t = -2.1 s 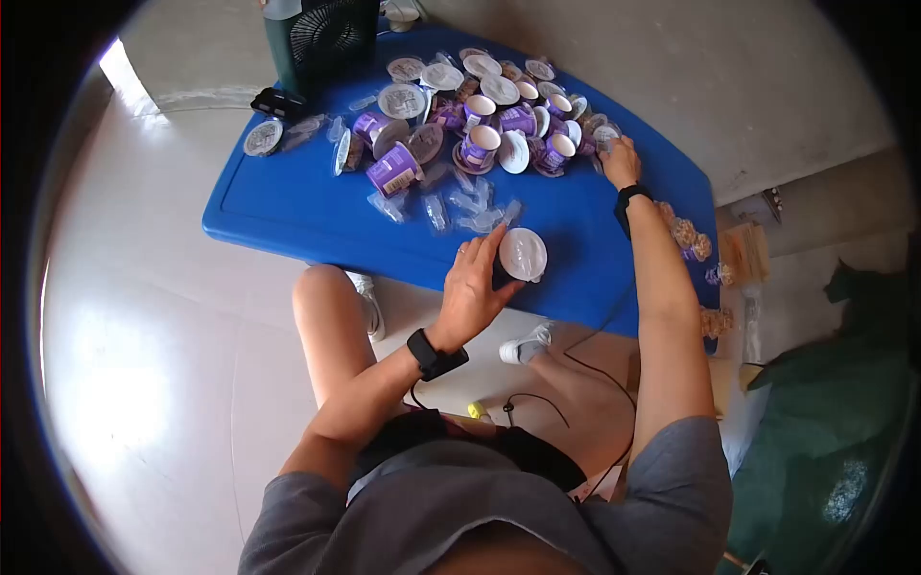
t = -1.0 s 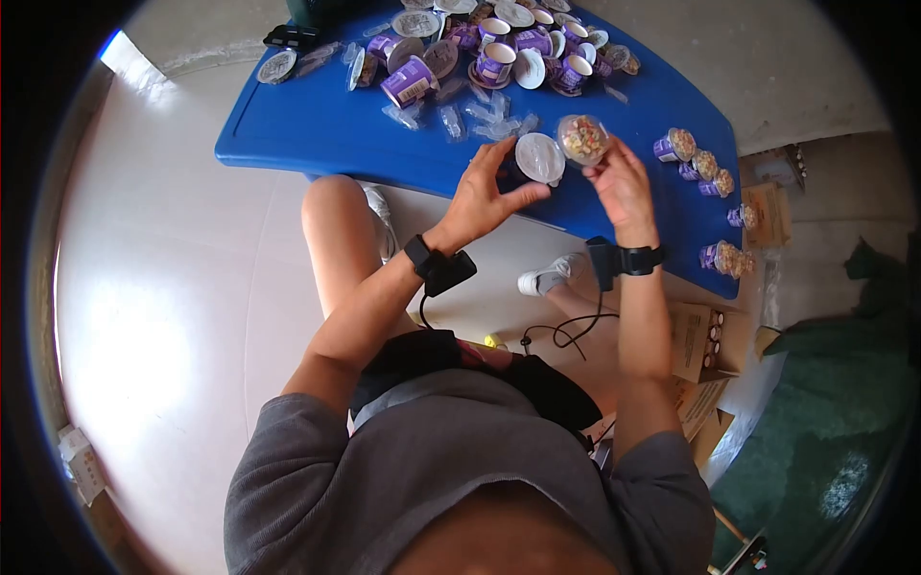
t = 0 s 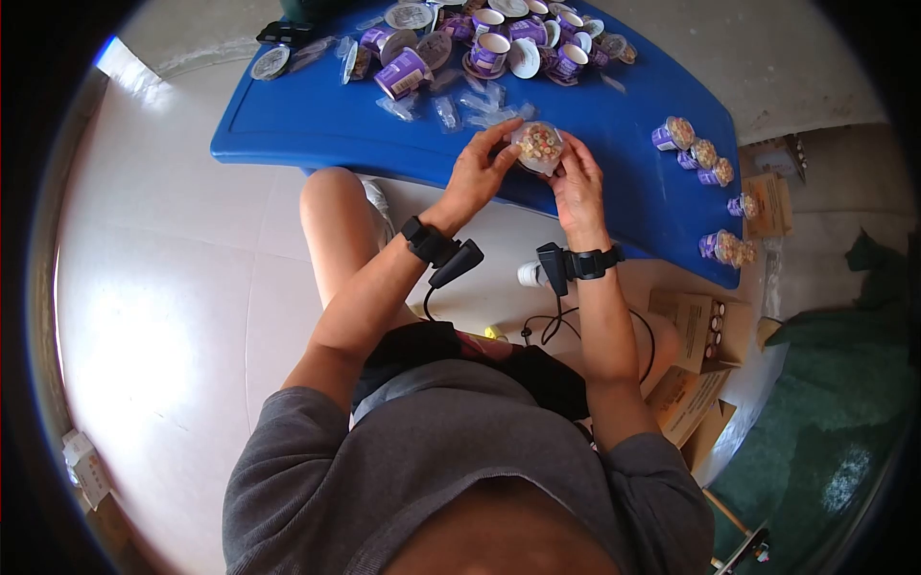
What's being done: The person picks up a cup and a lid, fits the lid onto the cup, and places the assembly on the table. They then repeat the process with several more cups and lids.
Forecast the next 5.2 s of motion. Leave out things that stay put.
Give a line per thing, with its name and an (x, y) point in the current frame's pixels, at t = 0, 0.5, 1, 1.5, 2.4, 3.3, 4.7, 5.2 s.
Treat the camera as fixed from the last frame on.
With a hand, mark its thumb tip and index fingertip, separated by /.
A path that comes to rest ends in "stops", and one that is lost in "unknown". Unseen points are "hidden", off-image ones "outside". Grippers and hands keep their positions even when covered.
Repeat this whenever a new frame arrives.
purple yogurt cup with foil seal: (535, 160) (531, 160) (563, 199) (613, 312) (599, 302) (581, 277) (568, 276) (568, 265)
clear dome lid with cereal: (538, 145) (538, 144) (577, 166) (638, 279) (620, 272) (599, 249) (584, 247) (583, 235)
left hand: (517, 149)/(517, 123) (535, 173)/(526, 129) (562, 196)/(552, 166) (582, 330)/(611, 268) (579, 321)/(595, 258) (564, 303)/(581, 244) (545, 293)/(570, 241) (548, 286)/(560, 227)
right hand: (566, 142)/(556, 133) (569, 140)/(555, 134) (552, 228)/(602, 180) (603, 338)/(663, 301) (591, 320)/(652, 285) (575, 294)/(616, 258) (556, 294)/(609, 259) (563, 288)/(613, 252)

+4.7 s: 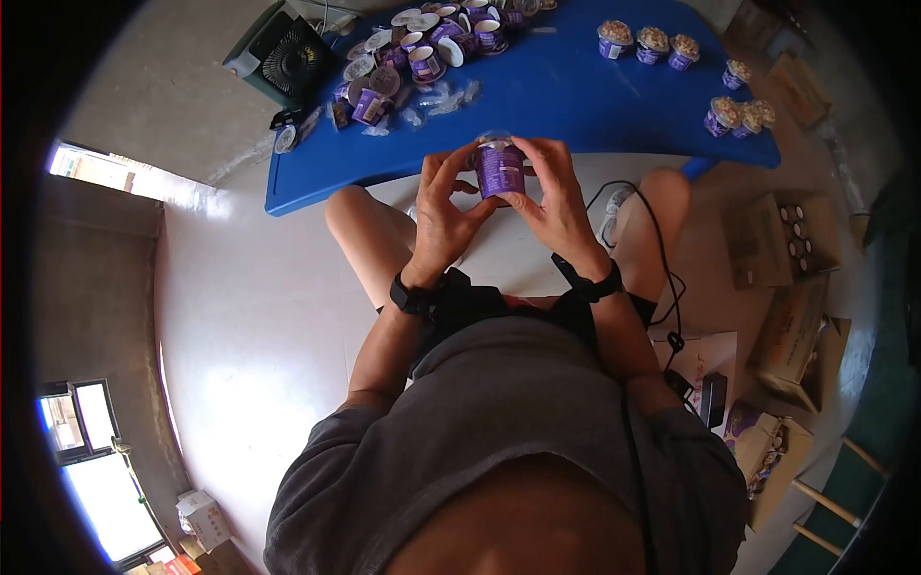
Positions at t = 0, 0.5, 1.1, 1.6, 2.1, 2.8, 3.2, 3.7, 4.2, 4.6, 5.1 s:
purple yogurt cup with foil seal: (499, 171) (497, 164) (493, 149) (497, 149) (498, 149) (479, 169) (480, 176) (490, 143) (501, 160) (548, 125) (672, 105)
clear dome lid with cereal: (497, 141) (494, 134) (490, 123) (496, 121) (495, 119) (489, 143) (503, 153) (497, 178) (497, 180) (546, 121) (678, 92)
left hand: (496, 197)/(477, 140) (500, 192)/(475, 138) (497, 173)/(464, 125) (499, 171)/(472, 120) (496, 170)/(463, 116) (507, 183)/(492, 145) (515, 197)/(487, 144) (457, 138)/(483, 125) (481, 137)/(501, 149) (514, 115)/(534, 128) (509, 140)/(515, 141)
right hand: (504, 193)/(518, 138) (504, 184)/(524, 132) (493, 167)/(513, 116) (496, 169)/(517, 117) (498, 168)/(519, 115) (500, 171)/(522, 108) (495, 172)/(502, 125) (525, 125)/(497, 120) (499, 144)/(503, 132) (538, 145)/(535, 94) (670, 105)/(682, 79)

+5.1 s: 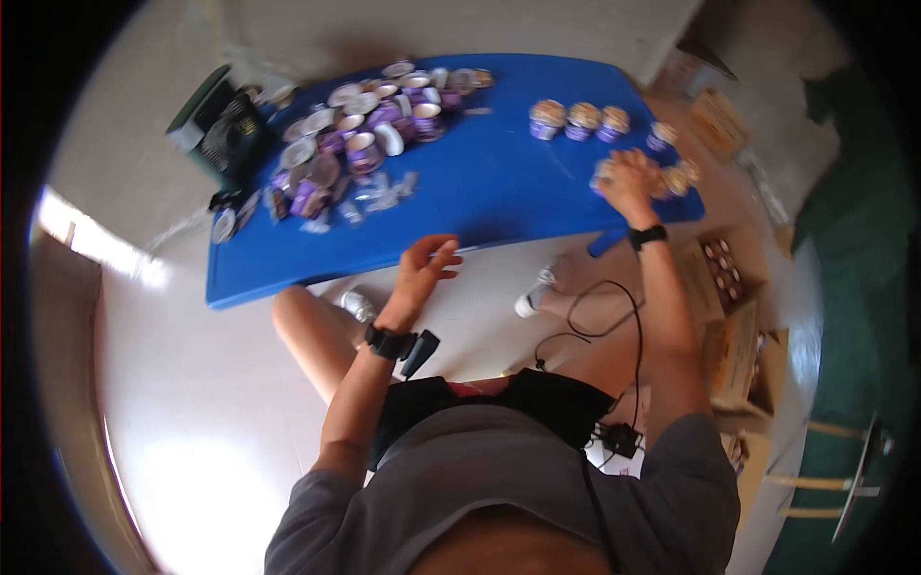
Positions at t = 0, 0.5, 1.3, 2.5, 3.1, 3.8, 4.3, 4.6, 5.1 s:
small clear wrapped plastic spoon: hidden hidden hidden (408, 191) (445, 165) (420, 196) (426, 197) stops
left hand: (452, 244)/(456, 240) (417, 216)/(420, 212) (390, 219)/(389, 214) (399, 219)/(396, 215) stops
right hand: (600, 183)/(613, 156) (419, 143)/(428, 121) (436, 177)/(440, 184) (419, 182)/(418, 170) (453, 170)/(459, 162) (433, 201)/(424, 191) (434, 202)/(430, 174) (431, 211)/(421, 189) (450, 131)/(453, 131)

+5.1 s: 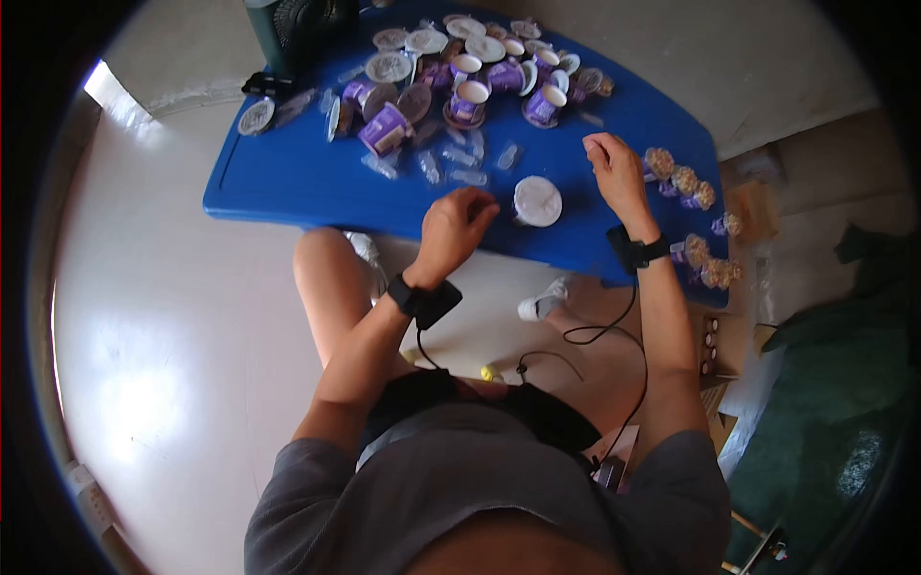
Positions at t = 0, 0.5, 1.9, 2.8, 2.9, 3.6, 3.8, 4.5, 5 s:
purple yogurt cup with foil seal: (535, 203) (535, 203) (530, 208) (539, 211) (539, 212) (537, 211) (537, 211) (535, 211) (529, 222)
clear dome lid with cereal: (589, 81) (588, 77) (541, 201) stops
left hand: (495, 210)/(488, 201) (492, 207)/(487, 199) (521, 200)/(519, 179) (522, 199)/(526, 177) (523, 199)/(525, 177) (537, 226)/(526, 179) (538, 226)/(527, 178) (530, 216)/(524, 175) (535, 242)/(527, 180)
right hand: (588, 143)/(588, 142) (594, 83)/(592, 59) (541, 230)/(543, 224) (564, 194)/(554, 183) (564, 193)/(553, 181) (566, 195)/(552, 184) (568, 195)/(553, 184) (540, 220)/(553, 188) (544, 215)/(550, 196)

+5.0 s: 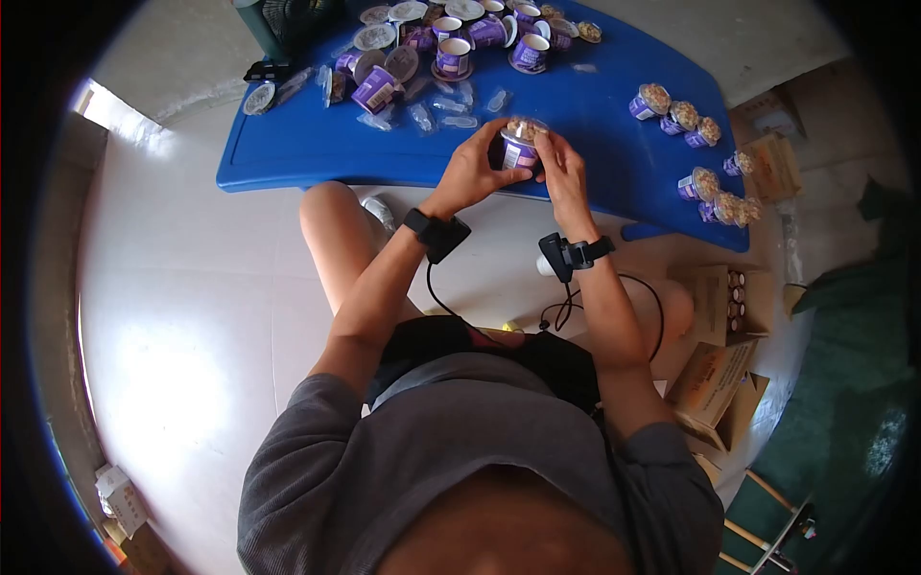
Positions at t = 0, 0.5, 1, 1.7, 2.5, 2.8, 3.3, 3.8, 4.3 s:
purple yogurt cup with foil seal: (520, 155) (556, 180) (582, 234) (581, 248) (565, 251) (568, 258) (566, 256) (561, 254) (544, 266)
clear dome lid with cereal: (524, 131) (559, 147) (588, 199) (585, 207) (570, 207) (574, 213) (573, 212) (566, 210) (556, 223)
left hand: (527, 173)/(511, 114) (555, 214)/(531, 150) (558, 268)/(562, 198) (562, 278)/(571, 209) (552, 271)/(542, 213) (543, 275)/(549, 218) (542, 276)/(544, 214) (542, 274)/(542, 213) (558, 278)/(554, 232)
right hand: (531, 144)/(539, 129) (549, 203)/(582, 154) (580, 267)/(614, 216) (565, 275)/(613, 217) (570, 276)/(618, 214) (556, 284)/(603, 226) (558, 283)/(605, 226) (557, 278)/(603, 220) (541, 283)/(600, 236)

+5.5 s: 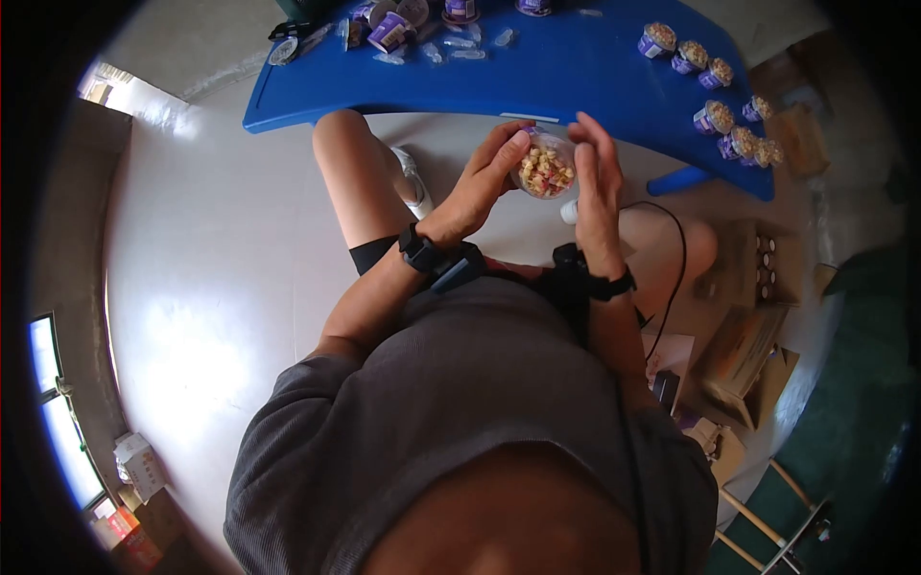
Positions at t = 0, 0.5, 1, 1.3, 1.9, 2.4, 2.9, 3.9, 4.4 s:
purple yogurt cup with foil seal: (532, 145) (541, 160) (539, 159) (538, 177) (542, 168) (544, 157) (545, 159) (535, 155) (529, 157)
clear dome lid with cereal: (545, 168) (540, 189) (537, 191) (538, 193) (541, 188) (547, 180) (546, 182) (536, 163) (529, 162)
left hand: (517, 131)/(536, 132) (528, 145)/(538, 160) (524, 144)/(537, 159) (530, 151)/(537, 165) (536, 149)/(543, 167) (525, 137)/(540, 162) (527, 142)/(536, 156) (512, 121)/(531, 142) (520, 119)/(539, 146)
right hand: (572, 146)/(581, 123) (557, 150)/(541, 147) (561, 152)/(545, 148) (548, 153)/(539, 153) (551, 145)/(534, 149) (560, 143)/(539, 155) (566, 141)/(541, 149) (571, 141)/(542, 133) (552, 132)/(533, 136)

